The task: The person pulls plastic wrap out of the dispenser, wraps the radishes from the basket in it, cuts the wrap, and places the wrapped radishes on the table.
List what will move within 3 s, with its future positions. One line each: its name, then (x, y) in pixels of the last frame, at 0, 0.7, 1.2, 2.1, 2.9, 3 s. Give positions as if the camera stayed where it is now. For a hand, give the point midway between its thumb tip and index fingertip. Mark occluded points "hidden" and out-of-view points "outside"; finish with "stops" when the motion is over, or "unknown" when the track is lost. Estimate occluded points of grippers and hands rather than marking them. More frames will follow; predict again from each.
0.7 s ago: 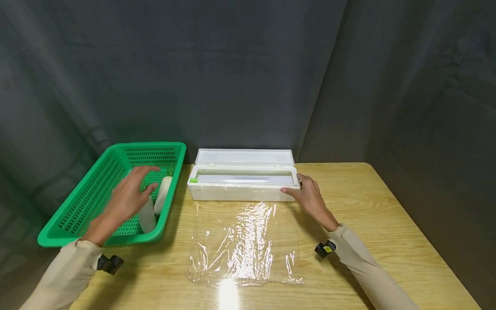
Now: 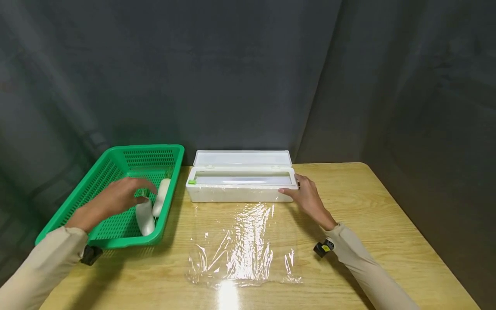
white radish with green top: (144, 215) (145, 216) (143, 218) hidden (136, 201) (136, 200)
left hand: (151, 201) (154, 217) (144, 221) unknown

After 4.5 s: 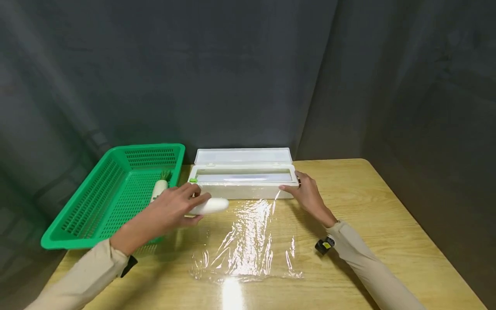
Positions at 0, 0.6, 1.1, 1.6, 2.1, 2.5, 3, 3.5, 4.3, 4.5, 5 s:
white radish with green top: hidden (224, 219) (239, 228) (248, 243) (250, 245) (249, 244) (248, 243) (246, 240) stops

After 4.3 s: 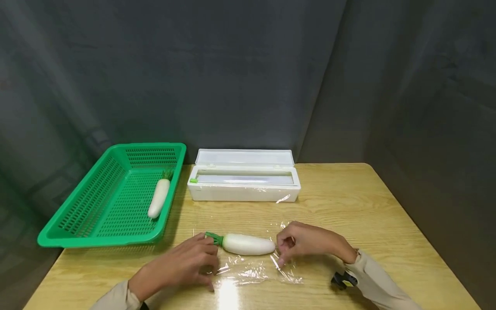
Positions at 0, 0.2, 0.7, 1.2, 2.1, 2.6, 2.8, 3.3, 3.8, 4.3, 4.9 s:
white radish with green top: (246, 245) (246, 245) (246, 245) (246, 245) (246, 245) (245, 236) (245, 235) (245, 231) (243, 228) (241, 225) (243, 222)
sheet of clear plastic wrap: (246, 242) (246, 242) (246, 241) (245, 235) (246, 227) (245, 228) (245, 228) (245, 224) (244, 222) (243, 219) (244, 217)
left hand: (215, 286) (210, 289) (207, 277) (206, 253) (209, 223) (228, 239) (229, 238) (227, 229) (226, 230) (232, 226) (238, 224)
right hand: (286, 262) (292, 282) (299, 277) (295, 256) (289, 226) (269, 237) (262, 240) (261, 239) (256, 234) (254, 230) (254, 222)

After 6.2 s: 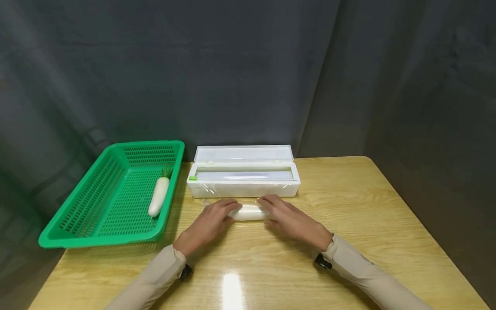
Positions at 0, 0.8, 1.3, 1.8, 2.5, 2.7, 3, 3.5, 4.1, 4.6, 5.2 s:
green slide cutter: (192, 178) (192, 178) (192, 178) (192, 178) (192, 178) (192, 178) (192, 178) (193, 177) (196, 177) (200, 177) (223, 177)
left hand: (238, 214) (239, 209) (224, 191) (198, 180) stops
right hand: (263, 213) (266, 215) (266, 214) (267, 214) (250, 194) (233, 186) (209, 179) (192, 179) (198, 179) (203, 180) (224, 180)

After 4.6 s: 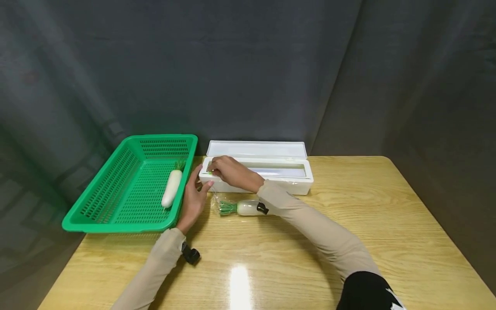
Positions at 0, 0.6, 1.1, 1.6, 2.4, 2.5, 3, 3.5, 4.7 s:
green slide cutter: (212, 172) (234, 173) (253, 174) (270, 176) (288, 177) (292, 177) (304, 176) hidden (308, 177)
left hand: (207, 173) (208, 174) (208, 174) (208, 174) (208, 174) (208, 174) (208, 174) (208, 174) (233, 183)
right hand: (214, 174) (235, 176) (255, 177) (272, 179) (291, 179) (295, 179) (309, 179) (306, 178) (267, 209)

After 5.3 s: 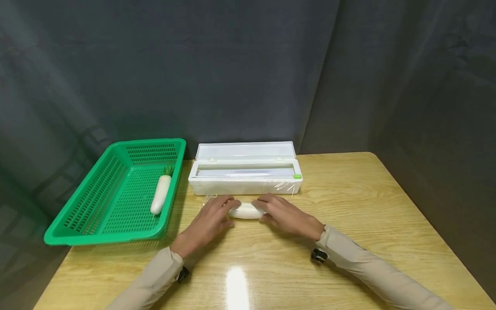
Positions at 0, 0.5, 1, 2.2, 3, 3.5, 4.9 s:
white radish with green top: (246, 210) (247, 212) (248, 213) (249, 221) (250, 214) (249, 210) (251, 205)
sheet of clear plastic wrap: (246, 205) (248, 206) (249, 208) (249, 217) (250, 212) (249, 210) (251, 205)
left hand: (239, 216) (240, 216) (242, 216) (242, 221) (245, 218) (244, 214) (244, 206)
right hand: (259, 212) (260, 213) (261, 215) (263, 225) (266, 215) (263, 211) (264, 210)

